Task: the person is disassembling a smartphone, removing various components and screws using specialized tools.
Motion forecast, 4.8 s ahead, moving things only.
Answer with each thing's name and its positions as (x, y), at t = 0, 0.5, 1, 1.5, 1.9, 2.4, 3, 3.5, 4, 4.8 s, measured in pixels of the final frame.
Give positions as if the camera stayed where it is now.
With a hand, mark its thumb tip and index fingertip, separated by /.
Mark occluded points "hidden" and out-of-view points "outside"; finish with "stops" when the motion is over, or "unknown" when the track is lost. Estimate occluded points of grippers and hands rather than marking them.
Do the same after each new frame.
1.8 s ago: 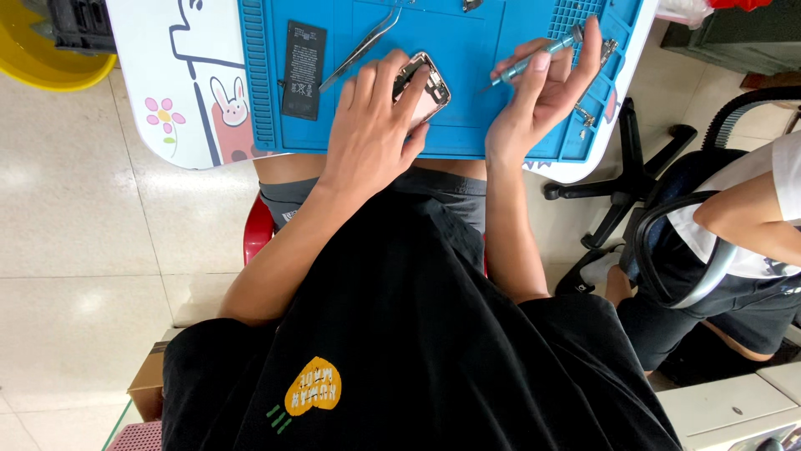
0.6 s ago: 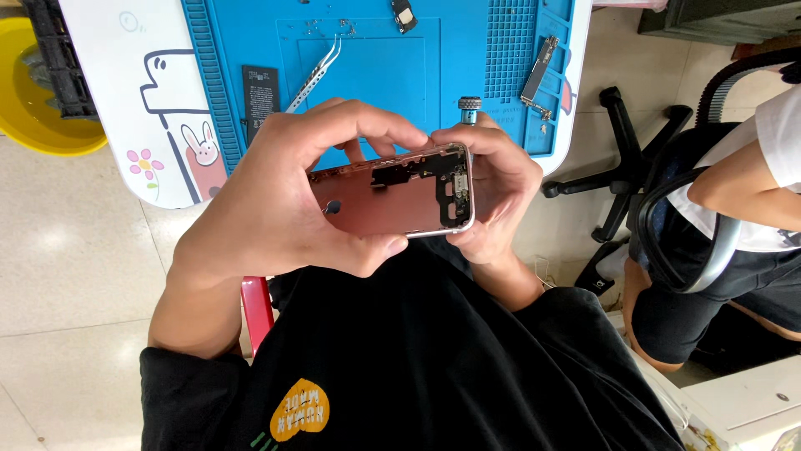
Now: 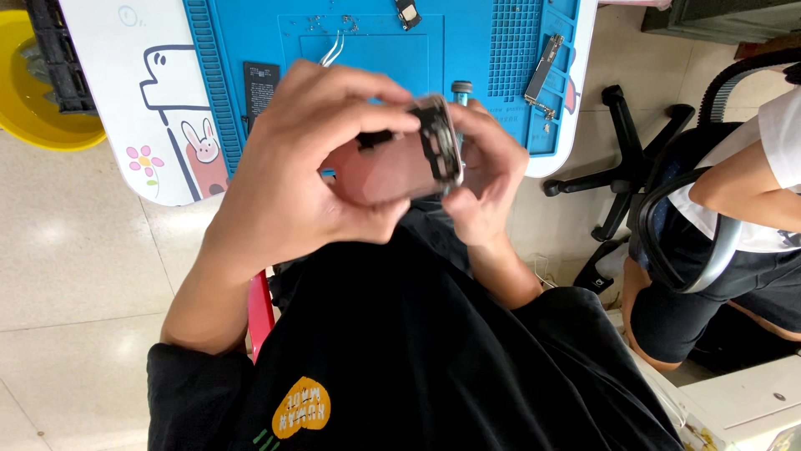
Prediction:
rose gold phone housing: (386, 157) (373, 112) stops
teal precision screwdriver: (461, 113) (468, 87) (446, 54) (412, 61) (412, 62) (402, 68) (387, 71) (385, 67) (412, 64) (395, 71)
left hand: (405, 187)/(413, 127) (384, 132)/(392, 91) (384, 135)/(389, 86) (390, 135)/(386, 81) stops
right hand: (453, 197)/(436, 111) (479, 81)/(467, 64) (453, 63)/(482, 24) (417, 68)/(433, 44) (417, 68)/(433, 44) (410, 72)/(422, 57) (390, 74)/(391, 73) (394, 73)/(390, 61) (402, 76)/(423, 64) (417, 58)/(431, 68)

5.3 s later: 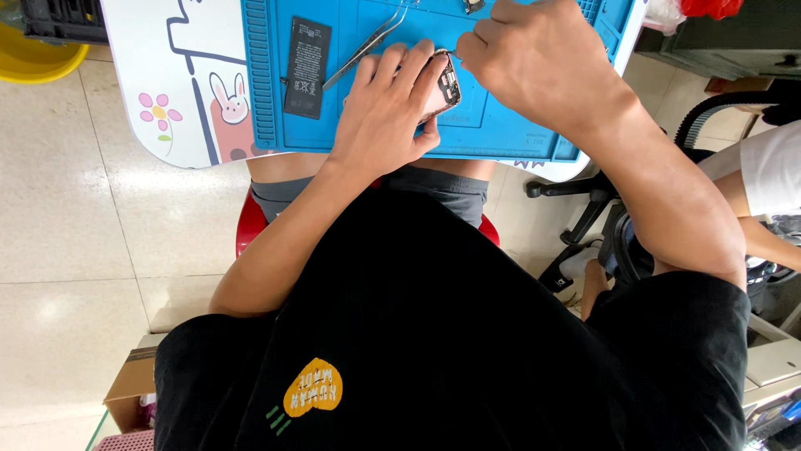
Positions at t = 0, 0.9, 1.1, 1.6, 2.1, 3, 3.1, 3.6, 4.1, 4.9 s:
right hand: (505, 31)/(511, 70) (483, 33)/(519, 58) (470, 55)/(518, 60) (500, 34)/(512, 59) (514, 18)/(504, 42) (509, 26)/(502, 60) (511, 23)/(508, 62) (508, 20)/(505, 53) (513, 26)/(508, 60) (495, 28)/(496, 54)

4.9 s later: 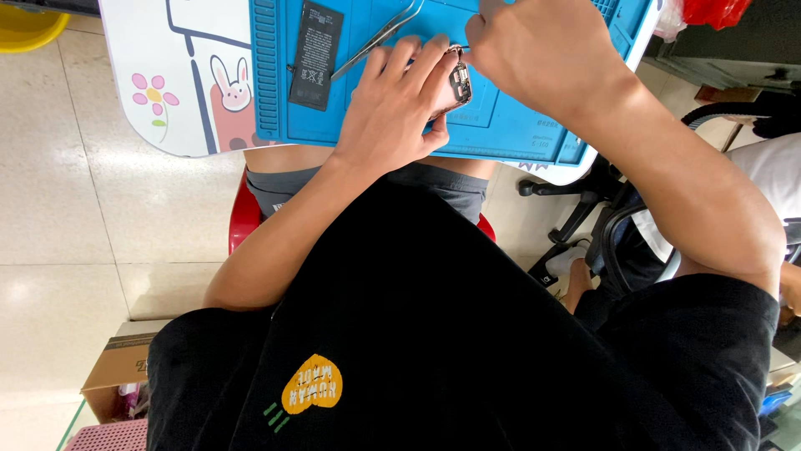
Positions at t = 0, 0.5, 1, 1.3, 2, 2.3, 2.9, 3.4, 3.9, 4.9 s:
rose gold phone housing: (432, 88) (432, 88) (433, 88) (434, 87) (436, 88) (436, 86) (439, 86) (441, 86) (441, 86) (452, 95)
teal precision screwdriver: (467, 49) (467, 48) (468, 47) (468, 46) (549, 21) (515, 58) (513, 59) (514, 59) (512, 61) (516, 90)
left hand: (434, 111)/(448, 54) (433, 111)/(449, 51) (433, 112)/(448, 54) (432, 111)/(447, 54) (439, 110)/(451, 53) (440, 112)/(456, 51) (441, 112)/(461, 50) (441, 114)/(460, 53) (442, 111)/(458, 52) (468, 116)/(480, 59)
right hand: (517, 24)/(517, 51) (523, 26)/(505, 45) (524, 23)/(511, 51) (537, 22)/(531, 64) (516, 18)/(547, 17) (512, 47)/(511, 42) (509, 52)/(506, 47) (510, 51)/(508, 47) (507, 54)/(506, 49) (499, 94)/(492, 94)

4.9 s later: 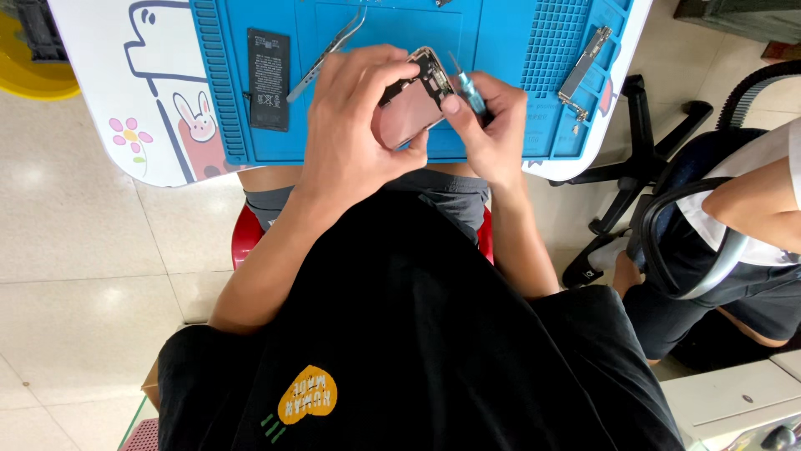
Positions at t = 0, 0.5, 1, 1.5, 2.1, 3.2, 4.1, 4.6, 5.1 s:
rose gold phone housing: (400, 106) (427, 159) (392, 224) (402, 269) (430, 281) (443, 283) (425, 264) (418, 135) (429, 114)
teal precision screwdriver: (471, 93) (520, 106) (504, 146) (528, 159) (518, 217) (522, 215) (542, 195) (519, 93) (534, 76)
left hand: (422, 125)/(414, 69) (425, 277)/(332, 126) (466, 247)/(396, 131) (474, 256)/(385, 165) (390, 215)/(408, 199) (395, 208)/(416, 187) (421, 228)/(418, 164) (440, 167)/(417, 82) (402, 152)/(355, 68)
right hand: (448, 100)/(449, 98) (497, 117)/(508, 160) (512, 166)/(521, 140) (547, 184)/(539, 168) (514, 235)/(493, 194) (521, 220)/(499, 192) (548, 195)/(524, 170) (466, 144)/(503, 110) (489, 94)/(518, 99)

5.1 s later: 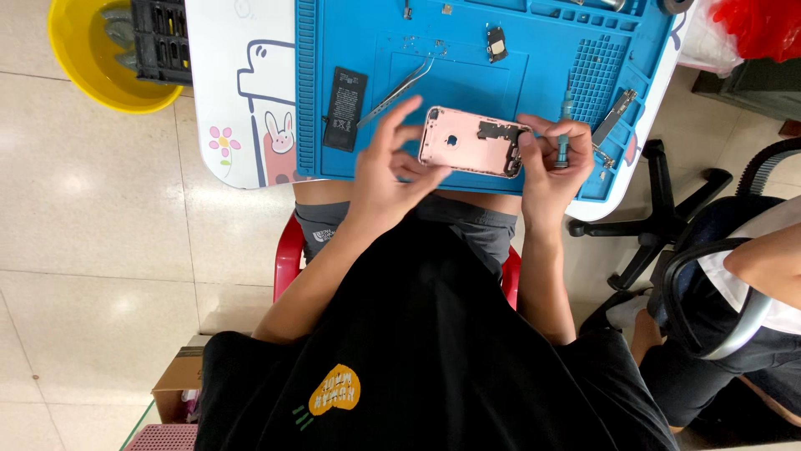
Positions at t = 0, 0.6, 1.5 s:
rose gold phone housing: (473, 143) (460, 125) (463, 125)
teal precision screwdriver: (564, 120) (547, 112) (576, 135)
left hand: (447, 172)/(417, 100) (380, 57)/(374, 49) (392, 59)/(392, 63)
right hand: (524, 133)/(549, 139) (507, 117)/(514, 115) (571, 133)/(575, 104)

